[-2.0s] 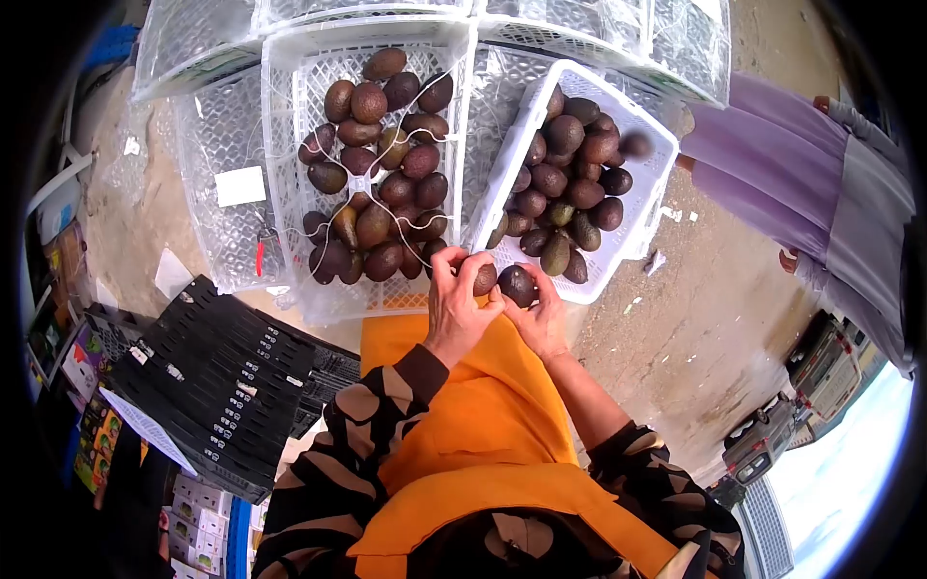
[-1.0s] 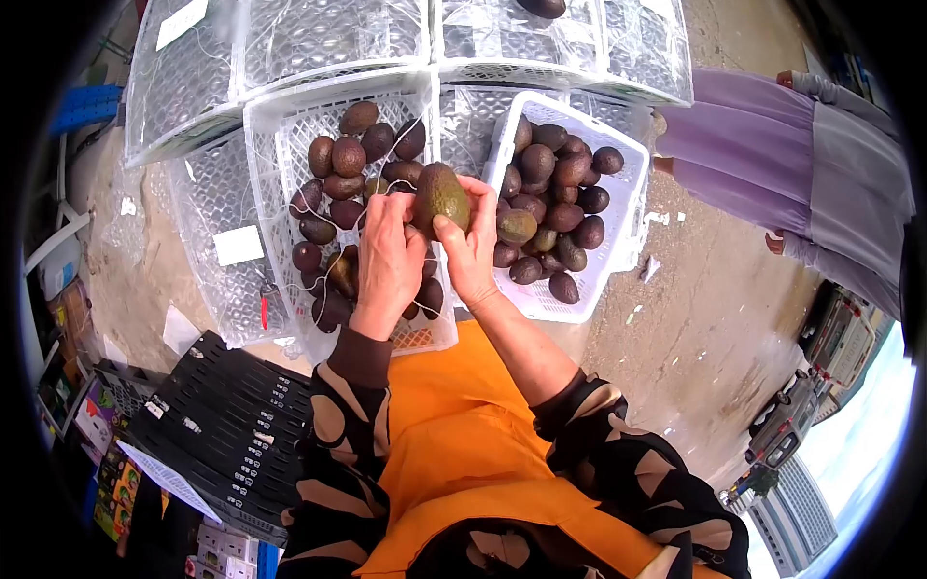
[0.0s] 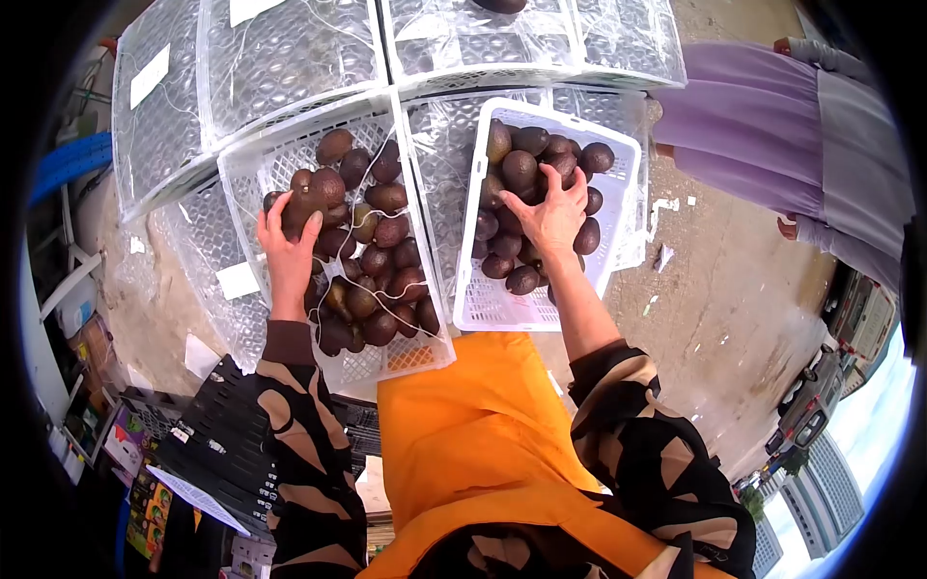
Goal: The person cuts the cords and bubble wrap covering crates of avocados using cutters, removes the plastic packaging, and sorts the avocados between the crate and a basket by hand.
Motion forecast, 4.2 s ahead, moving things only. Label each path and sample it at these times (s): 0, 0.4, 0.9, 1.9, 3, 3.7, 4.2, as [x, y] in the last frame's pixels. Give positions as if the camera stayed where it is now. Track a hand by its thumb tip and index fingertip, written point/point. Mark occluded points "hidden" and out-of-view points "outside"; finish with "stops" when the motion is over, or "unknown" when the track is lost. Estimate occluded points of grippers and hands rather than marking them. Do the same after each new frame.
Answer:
large olive-green avocado: [301, 211] [373, 130] [373, 130] [373, 130] hidden hidden hidden
round reddish-brown avocado: [519, 171] [446, 181] [266, 183] stops
brown avocado: [558, 169] [490, 153] [299, 187] stops
yellow-green avocado: hidden hidden [519, 142] [335, 169] stops
oval purple avocado: hidden hidden hidden [566, 162] [348, 125] stops
round dark green-brown avocado: hidden hidden hidden hidden hidden [501, 188] [450, 168]
left hand: [319, 220]/[292, 196] [389, 348]/[384, 331] [395, 382]/[394, 368] [387, 374]/[389, 367] stops
right hand: [509, 196]/[547, 166] [432, 198]/[459, 159] [489, 151]/[521, 132] [523, 159]/[557, 143] [548, 200]/[554, 165] [495, 202]/[505, 177] [430, 196]/[451, 160]

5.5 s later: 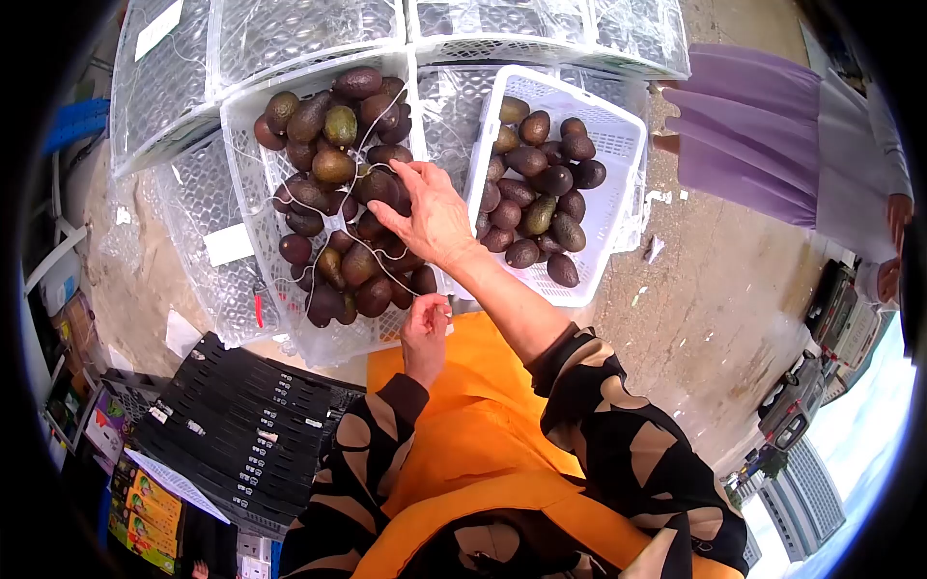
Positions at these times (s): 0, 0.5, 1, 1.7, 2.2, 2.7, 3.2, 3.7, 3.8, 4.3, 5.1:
plump dark purple avocado: [380, 191] [400, 218] stops
large glossy purple-brown avocado: hidden [522, 161] [309, 124] [316, 137] stops
dark brown avocado: hidden hidden hidden hidden [511, 195] [520, 245] [311, 242] stops
dark purple avocado: hidden hidden hidden hidden hidden [492, 243] [492, 243] [452, 216] [443, 209] [385, 173] [360, 215]
left hand: [443, 310]/[444, 303] [532, 235]/[534, 226] [462, 293]/[463, 284] [406, 348]/[408, 340] [402, 362]/[402, 355] [397, 364]/[394, 357] [398, 362]/[397, 355] [404, 365]/[400, 359] [405, 366]/[400, 360] [396, 365]/[393, 359] [407, 365]/[406, 358]
right hand: [393, 206]/[409, 169] [534, 178]/[515, 144] [322, 152]/[321, 96] [523, 178]/[519, 181] [500, 229]/[474, 197] [501, 264]/[519, 227] [510, 267]/[527, 243] [474, 248]/[489, 215] [477, 251]/[490, 212] [384, 208]/[376, 148] [492, 115]/[528, 113]

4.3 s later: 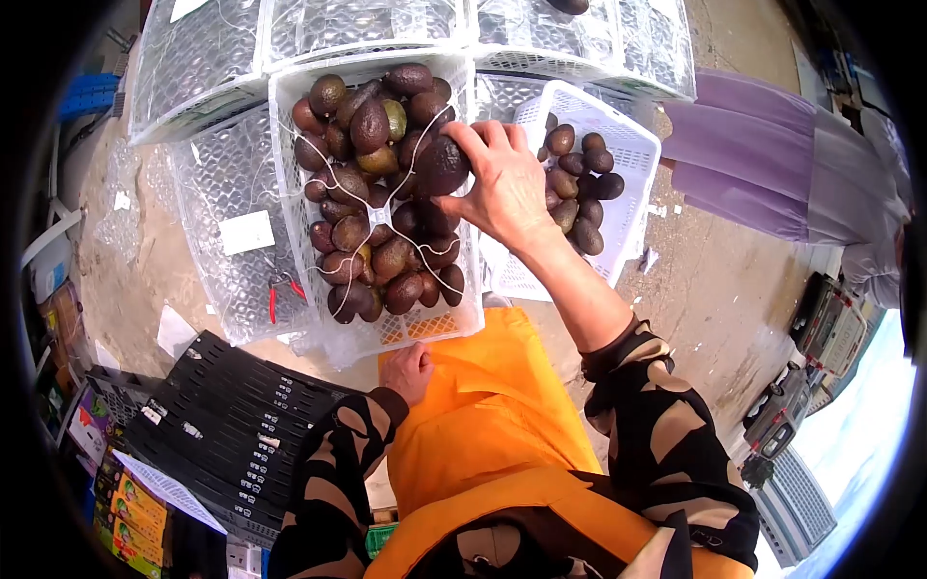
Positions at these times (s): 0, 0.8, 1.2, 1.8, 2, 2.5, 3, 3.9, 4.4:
dark purple avocado: [442, 165] [402, 207] [402, 207] hidden hidden hidden hidden hidden hidden
long olive-green avocado: [561, 139] [548, 156] [544, 162] [433, 176] [402, 183] stops
dark green avocado: hidden hidden hidden hidden hidden [532, 162] [324, 143] stops
left hand: [426, 362]/[423, 355] [437, 361]/[437, 353] [428, 357]/[430, 350] [539, 180]/[546, 159] [527, 182]/[545, 163] [548, 198]/[560, 179] [368, 150]/[343, 106] [416, 360]/[418, 345] [410, 327]/[413, 320]
right hand: [453, 195]/[457, 136] [525, 125]/[554, 125] [523, 174]/[577, 146] [609, 275]/[615, 268] [576, 301]/[578, 299] [567, 306]/[566, 304] [603, 180]/[622, 154] [486, 252]/[500, 222] [548, 223]/[548, 195]

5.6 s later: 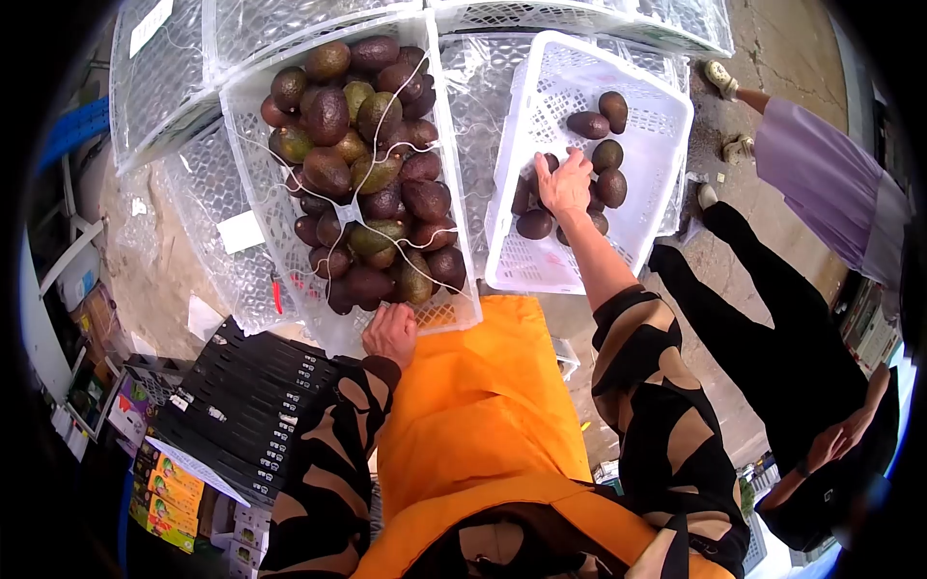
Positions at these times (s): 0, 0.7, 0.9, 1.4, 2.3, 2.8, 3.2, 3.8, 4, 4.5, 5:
large translucent white crate: [355, 182] [355, 182] [355, 182] [355, 182] [355, 182] [355, 182] [355, 182] [355, 182] [355, 182] [355, 182] [344, 197]
white cord harness: [349, 213] [349, 213] [349, 213] [349, 213] [349, 213] [349, 213] [349, 213] [348, 220] [352, 211] [336, 207] [330, 221]
small green-brown avocado: [520, 194] [531, 205] [445, 246] hidden hidden hidden hidden hidden hidden hidden hidden
small dark brown avocado: hidden [574, 193] [511, 195] hidden hidden hidden hidden hidden hidden hidden hidden
small purple avocado: [588, 124] [588, 124] [588, 124] [588, 124] [566, 126] [252, 101] [268, 124] hidden hidden hidden hidden
small brown avocado: [613, 111] [613, 111] [613, 111] [613, 111] [581, 104] [274, 95] [248, 98] hidden hidden hidden hidden
left hand: [404, 317]/[407, 317] [406, 319]/[405, 320] [405, 319]/[405, 320] [406, 314]/[407, 316] [405, 320]/[406, 319] [412, 322]/[406, 319] [375, 317]/[373, 309] [334, 230]/[335, 219] [333, 217]/[322, 214] [296, 285]/[266, 274] [316, 319]/[306, 291]
right hand: [531, 163]/[561, 154] [519, 218]/[544, 191] [468, 246]/[480, 201] [420, 192]/[414, 164] [560, 143]/[566, 115] [300, 158]/[264, 136] [447, 199]/[445, 188] [349, 234]/[364, 232] [355, 216]/[362, 210] [328, 205]/[335, 217] [327, 200]/[318, 239]

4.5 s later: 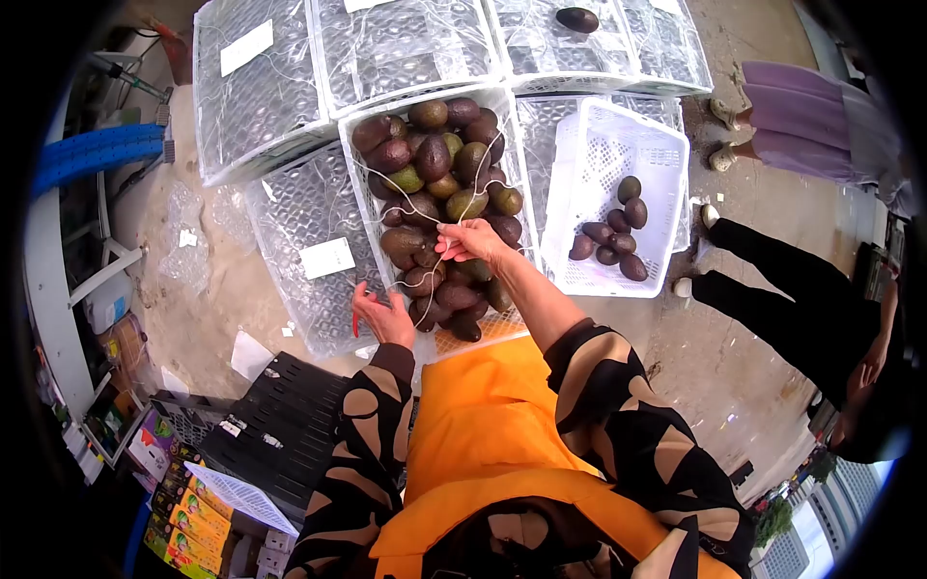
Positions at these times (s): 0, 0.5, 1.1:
large translucent white crate: [442, 217] [442, 224] [572, 319]
white cord harness: [440, 229] [454, 232] [583, 433]
left hand: [399, 296]/[371, 286] [409, 330]/[398, 306] [379, 450]/[379, 396]
right hand: [437, 226]/[437, 238] [453, 216]/[444, 246] [608, 424]/[569, 446]

